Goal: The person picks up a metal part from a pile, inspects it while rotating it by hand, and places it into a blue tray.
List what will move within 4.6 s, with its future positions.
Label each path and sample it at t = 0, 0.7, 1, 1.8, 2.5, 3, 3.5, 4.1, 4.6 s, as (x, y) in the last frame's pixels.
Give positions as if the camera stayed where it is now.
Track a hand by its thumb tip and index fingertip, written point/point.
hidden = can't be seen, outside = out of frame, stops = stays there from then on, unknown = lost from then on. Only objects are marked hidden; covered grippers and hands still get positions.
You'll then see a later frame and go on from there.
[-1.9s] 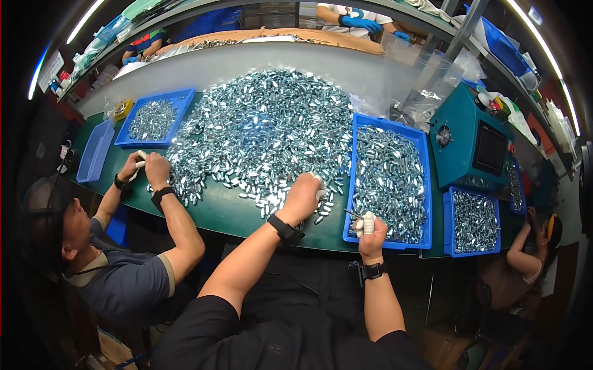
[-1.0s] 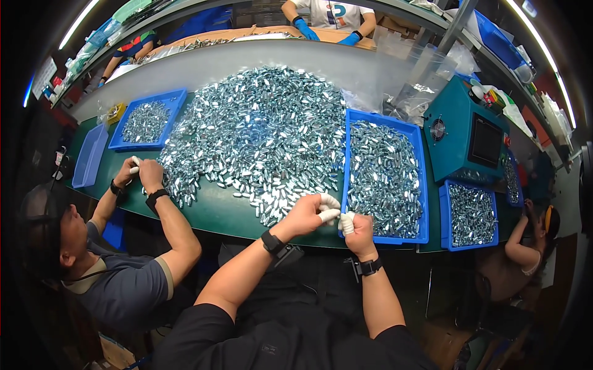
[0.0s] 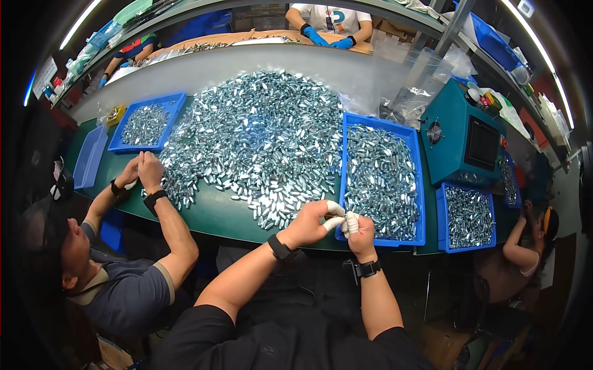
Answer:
small silver metal part: hidden hidden hidden (327, 216) (335, 201) hidden hidden hidden hidden
left hand: (341, 220)/(342, 214) (300, 176)/(303, 165) (297, 174)/(299, 166) (324, 216)/(326, 214) (335, 208)/(335, 206) (308, 187)/(311, 174) (283, 193)/(287, 188) (281, 180)/(285, 168) (288, 176)/(288, 170)
right hand: (349, 214)/(346, 231) (363, 209)/(353, 222) (360, 211)/(351, 224) (343, 217)/(343, 229) (357, 213)/(350, 228) (367, 212)/(357, 226) (363, 213)/(355, 226) stops

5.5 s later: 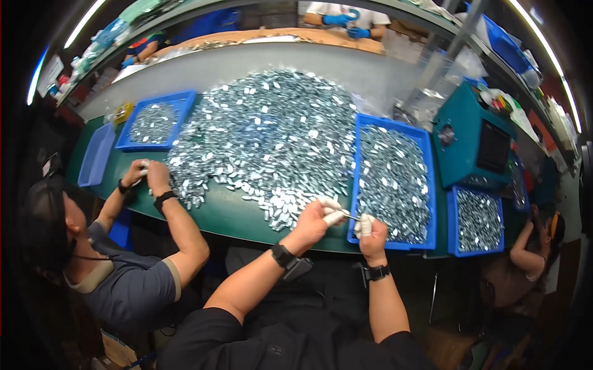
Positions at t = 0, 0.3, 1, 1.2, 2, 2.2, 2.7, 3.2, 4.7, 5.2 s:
thin metal rod tool: (353, 217) (365, 220) (365, 218) (366, 221) (365, 218) (363, 219) (356, 216) (351, 224) (362, 218) hidden
small silver metal part: (344, 212) (358, 212) (360, 216) (360, 217) hidden hidden hidden hidden hidden hidden
left hand: (341, 211)/(342, 210) (359, 213)/(354, 223) (362, 216)/(358, 216) (360, 218)/(357, 217) (307, 179)/(306, 172) (305, 179)/(305, 173) (337, 214)/(344, 208) (343, 222)/(347, 220) (305, 186)/(306, 172) (304, 184)/(308, 179)
right hand: (363, 216)/(357, 229) (370, 220)/(365, 232) (374, 214)/(367, 230) (373, 218)/(367, 233) (379, 218)/(369, 231) (376, 219)/(367, 232) (369, 216)/(363, 231) (357, 222)/(356, 235) (374, 217)/(365, 232) (372, 217)/(364, 226)

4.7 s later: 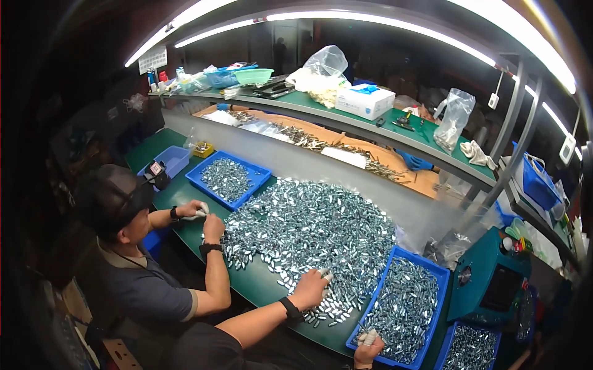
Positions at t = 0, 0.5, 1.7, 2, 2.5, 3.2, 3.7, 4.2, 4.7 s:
small silver metal part: hidden hidden (350, 319) (353, 321) (348, 324) (356, 332) (363, 327) hidden hidden
left hand: (328, 291)/(333, 280) (328, 288)/(333, 285) (352, 320)/(350, 318) (352, 323)/(348, 319) (350, 326)/(345, 328) (355, 334)/(354, 331) (363, 328)/(362, 326) (361, 317)/(368, 308) (325, 295)/(331, 290)

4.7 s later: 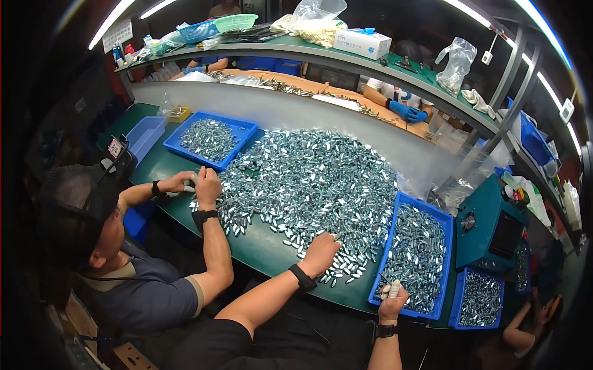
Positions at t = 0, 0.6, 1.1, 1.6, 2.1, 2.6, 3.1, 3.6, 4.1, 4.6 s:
thin metal rod tool: (385, 279) (381, 281) (371, 281) (374, 287) (375, 288) (384, 285) (380, 283) (378, 282) (383, 284) (384, 283)
small silver metal part: hidden (341, 246) (361, 273) (370, 284) (374, 285) hidden hidden hidden hidden hidden
left hand: (335, 250)/(340, 244) (340, 248)/(339, 246) (359, 273)/(360, 271) (370, 286)/(370, 284) (373, 286)/(372, 284) (381, 280)/(386, 271) (337, 245)/(341, 238) (371, 275)/(372, 273) (381, 283)/(374, 286) (373, 274)/(373, 272)
right hand: (398, 281)/(386, 291) (394, 282)/(383, 292) (384, 283)/(376, 294) (376, 285)/(373, 295) (381, 284)/(375, 297) (399, 285)/(386, 294) (394, 283)/(383, 293) (388, 283)/(380, 294) (387, 282)/(379, 294) (395, 282)/(385, 294)

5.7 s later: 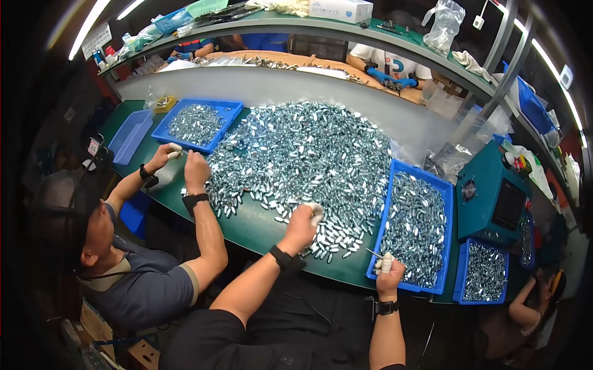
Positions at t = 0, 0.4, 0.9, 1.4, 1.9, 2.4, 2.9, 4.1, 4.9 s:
small silver metal part: hidden (361, 246) (371, 252) (375, 254) hidden hidden hidden hidden hidden
small silver metal part: hidden hidden hidden hidden hidden (355, 217) (367, 251) hidden hidden
left hand: (320, 218)/(324, 212) (359, 246)/(362, 243) (371, 255)/(367, 261) (376, 255)/(373, 255) (368, 243)/(371, 235) (355, 222)/(357, 217) (366, 249)/(366, 250) (374, 251)/(380, 242) (359, 252)/(365, 247)

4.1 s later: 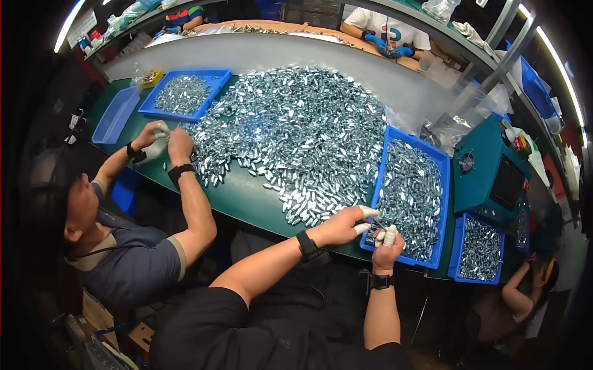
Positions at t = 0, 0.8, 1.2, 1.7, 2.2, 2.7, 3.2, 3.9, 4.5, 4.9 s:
thin metal rod tool: (380, 225) (365, 228) (366, 227) (369, 228) (379, 232) (378, 230) (389, 228) (374, 225) (376, 228) (381, 230)
small silver metal part: hidden (356, 223) (355, 222) (364, 222) (376, 230) (375, 229) hidden hidden hidden hidden
small silver metal part: hidden hidden hidden hidden hidden hidden hidden (355, 204) (371, 224) (377, 228)
left hand: (368, 224)/(374, 214) (353, 225)/(359, 220) (351, 223)/(357, 217) (364, 225)/(363, 222) (375, 232)/(373, 229) (372, 232)/(372, 228) (369, 222)/(372, 216) (352, 209)/(352, 204) (371, 228)/(365, 233) (377, 230)/(373, 228)
right hand: (394, 228)/(381, 239) (377, 227)/(371, 241) (379, 226)/(371, 240) (378, 226)/(371, 240) (382, 228)/(374, 243) (385, 228)/(375, 241) (402, 230)/(387, 240) (391, 227)/(379, 238) (380, 226)/(372, 239) (386, 227)/(376, 240)

